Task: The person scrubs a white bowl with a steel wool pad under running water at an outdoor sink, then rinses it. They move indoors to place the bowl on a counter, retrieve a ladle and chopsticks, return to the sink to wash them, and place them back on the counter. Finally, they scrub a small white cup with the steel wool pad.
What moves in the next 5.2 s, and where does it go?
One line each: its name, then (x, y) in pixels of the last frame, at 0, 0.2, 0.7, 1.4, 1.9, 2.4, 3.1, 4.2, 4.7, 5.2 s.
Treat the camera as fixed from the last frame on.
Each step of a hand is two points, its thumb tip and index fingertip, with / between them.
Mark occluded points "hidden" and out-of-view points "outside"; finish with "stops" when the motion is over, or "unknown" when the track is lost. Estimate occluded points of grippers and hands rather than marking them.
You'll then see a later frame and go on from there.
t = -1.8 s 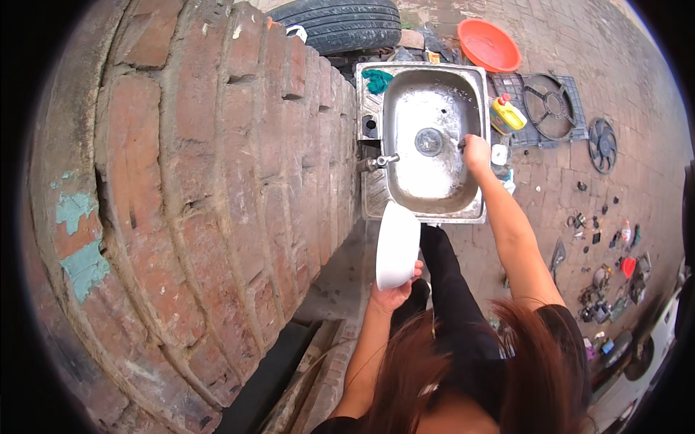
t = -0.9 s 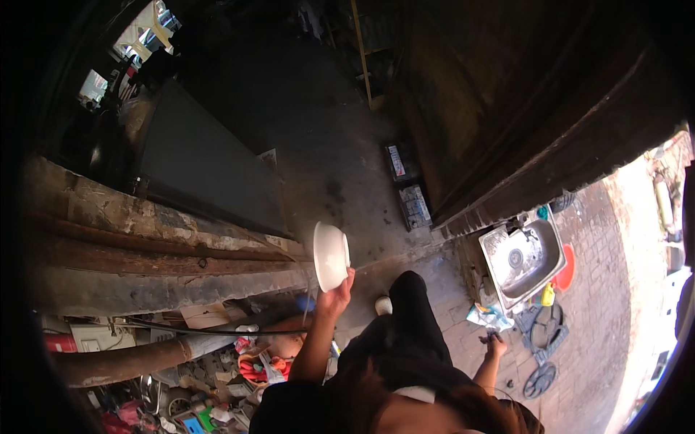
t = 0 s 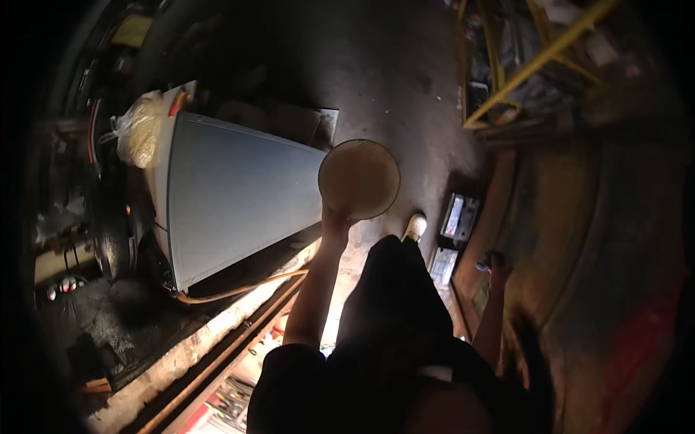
large white bowl: (359, 179) (346, 126) (301, 35) (224, 22) (196, 26) (196, 35) (188, 29) (194, 24) (190, 78) (163, 94)
steel wool pad: (485, 263) (510, 201) (486, 27) outside outside (238, 10) (216, 29) (203, 28) stops
left hand: (350, 203)/(342, 184) (338, 151)/(327, 135) (294, 52)/(279, 49) (237, 31)/(215, 28) (201, 33)/(185, 38) (206, 32)/(204, 46) (196, 25)/(200, 34) (205, 31)/(199, 44) (205, 66)/(211, 81) (179, 83)/(177, 96)
right hand: (494, 257)/(494, 253) (516, 189)/(518, 186) (481, 28)/(484, 28) outside outside (233, 11)/(234, 11) (213, 30)/(216, 29) (184, 40)/(186, 42) (172, 126)/(178, 126) (167, 143)/(163, 148)

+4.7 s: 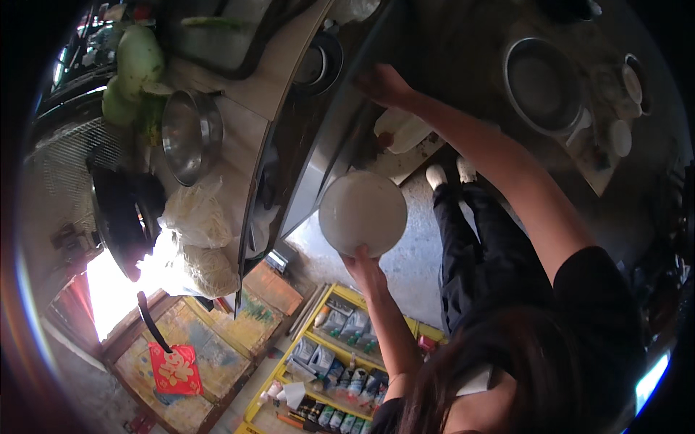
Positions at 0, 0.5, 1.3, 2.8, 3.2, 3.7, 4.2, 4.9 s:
large white bowl: (363, 214) (290, 201) (380, 208) (317, 79) (300, 73) (303, 62) (312, 63) (312, 63)
left hand: (363, 244)/(342, 231) (323, 232)/(302, 219) (371, 220)/(373, 194) (294, 104)/(296, 100) (292, 102)/(291, 99) (284, 94)/(284, 98) (311, 114)/(316, 117) (414, 188)/(410, 185)
right hand: (353, 85)/(360, 87) (312, 83)/(313, 62) (418, 240)/(398, 145) (325, 40)/(332, 33) (314, 48)/(314, 58) (309, 57)/(317, 53) (475, 152)/(475, 150) (557, 157)/(560, 160)

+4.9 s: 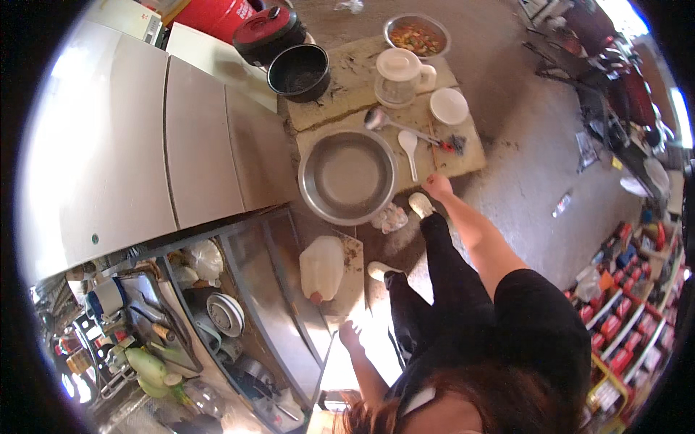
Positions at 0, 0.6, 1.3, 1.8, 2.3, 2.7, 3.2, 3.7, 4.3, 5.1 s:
white plastic rice paddle: (409, 149) (407, 152) (403, 225) (415, 237) (412, 250) (420, 294) (436, 413) outside outside outside
metal ladle with red handle: (406, 129) (406, 129) (401, 130) (419, 143) (431, 147) (446, 176) (425, 384) (424, 432) outside outside
pair of wooden chopsticks: (432, 143) (432, 143) hidden hidden hidden (435, 162) (406, 377) (419, 424) outside outside
left hand: (350, 322)/(349, 320) (413, 285)/(414, 284) (421, 247)/(421, 247) (428, 251)/(431, 250) (428, 252)/(429, 255) (432, 276)/(435, 270) (428, 382)/(424, 373) (421, 418)/(419, 417) outside outside
right hand: (422, 187)/(428, 182) (403, 169)/(412, 167) (419, 146)/(419, 137) (437, 159)/(443, 154) (435, 160)/(437, 154) (445, 182)/(440, 178) (427, 371)/(433, 367) (422, 418)/(428, 419) outside (278, 433)/(281, 433)

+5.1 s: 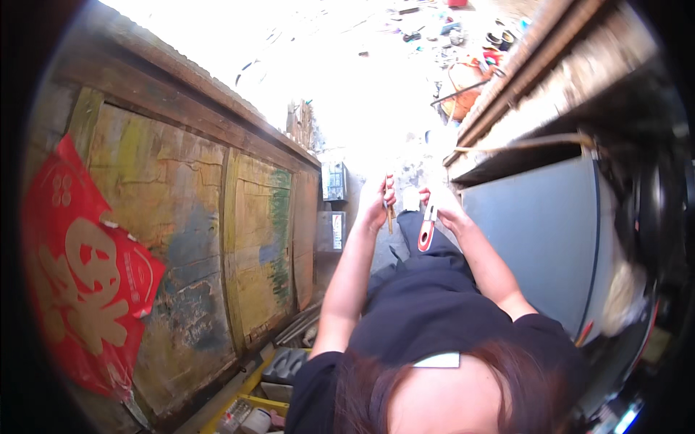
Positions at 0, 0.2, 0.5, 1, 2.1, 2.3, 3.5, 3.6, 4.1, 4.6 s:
white plastic rice paddle: (354, 201) (343, 153) (330, 93) (292, 71) (251, 136) (252, 142) (255, 143) (258, 140) (264, 131) (263, 135)
metal ladle with red handle: (432, 195) (407, 141) (356, 80) (300, 51) (248, 124) (249, 130) (253, 137) (255, 134) (262, 125) (261, 131)
pair of wooden chopsticks: (389, 209) (375, 167) (348, 101) (298, 68) (250, 131) (250, 139) (253, 142) (255, 140) (262, 131) (261, 134)
chrome faucet handle: hidden hidden hidden (223, 103) (231, 131) (230, 132) (236, 134) stops
left hand: (384, 171)/(391, 171) (371, 143)/(380, 146) (347, 99)/(355, 101) (299, 70)/(308, 70) (254, 129)/(261, 126) (256, 134)/(261, 132) (260, 134)/(262, 132) (262, 132)/(265, 130) (267, 121)/(270, 120) (266, 125)/(269, 123)
right hand: (425, 186)/(419, 189) (401, 147)/(397, 144) (350, 88)/(346, 94) (295, 60)/(296, 65) (230, 137)/(237, 140) (228, 139)/(237, 140) (256, 139)/(262, 142) (254, 138)/(260, 139) (249, 134)/(254, 126) (253, 136)/(257, 138)

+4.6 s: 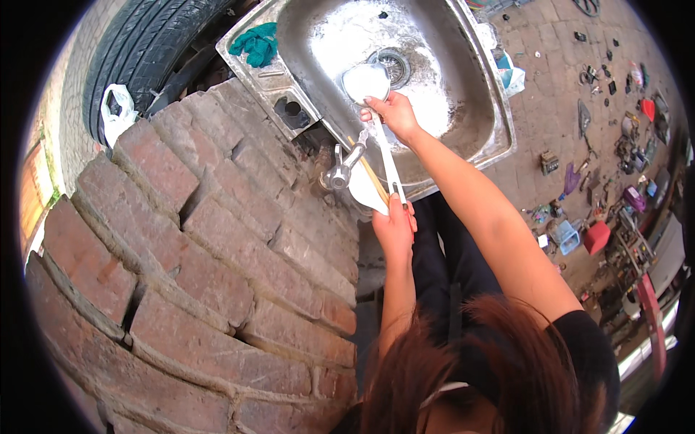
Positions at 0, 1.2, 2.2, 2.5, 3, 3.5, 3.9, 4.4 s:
white plastic rice paddle: (369, 190) (359, 126) (349, 136) (344, 126) (358, 132) (369, 126) (359, 111) (364, 119)
metal ladle with red handle: (383, 146) (388, 102) (372, 106) (370, 107) (392, 89) (382, 89) (387, 93) (385, 95)
pair of wooden chopsticks: (371, 176) (366, 106) (361, 109) (359, 103) (380, 64) (367, 77) (370, 74) (367, 79)
left hand: (396, 196)/(402, 203) (381, 134)/(394, 143) (376, 143)/(379, 148) (367, 133)/(383, 144) (363, 129)/(393, 132) (374, 130)/(392, 138) (368, 122)/(362, 117) (377, 128)/(376, 130)
right hand: (370, 93)/(369, 96) (373, 72)/(359, 74) (356, 80)/(345, 90) (353, 71)/(337, 78) (346, 56)/(355, 64) (352, 95)/(375, 97) (349, 84)/(375, 99) (348, 102)/(374, 99)

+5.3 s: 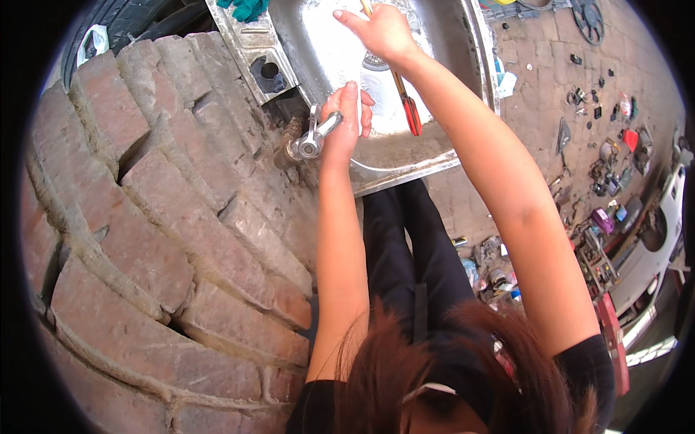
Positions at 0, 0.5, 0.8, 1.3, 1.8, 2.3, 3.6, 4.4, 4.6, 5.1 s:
white plastic rice paddle: (353, 71) (362, 85) (346, 94) (351, 118) (336, 127) (345, 130) (342, 121) (365, 196) stops
metal ladle with red handle: (387, 49) (389, 60) (377, 75) (365, 81) (361, 97) (354, 110) (355, 99) (363, 150) stops
pair of wooden chopsticks: (372, 20) (372, 39) (362, 53) (362, 66) (354, 72) (363, 83) (368, 84) (382, 164) stops
left hand: (350, 84)/(367, 103) (356, 88)/(372, 95) (361, 88)/(355, 87) (374, 122)/(360, 111) (364, 136)/(362, 131) (367, 141)/(361, 137) (363, 132)/(362, 133) (374, 207)/(374, 205) (373, 210)/(372, 209) (369, 213)/(364, 197)
right hand: (336, 11)/(356, 23) (345, 47)/(369, 61) (330, 74)/(369, 68) (359, 50)/(346, 65) (362, 69)/(342, 71) (362, 83)/(345, 86) (352, 98)/(353, 99) (332, 71)/(351, 86) (330, 77)/(347, 92) (339, 70)/(337, 80)

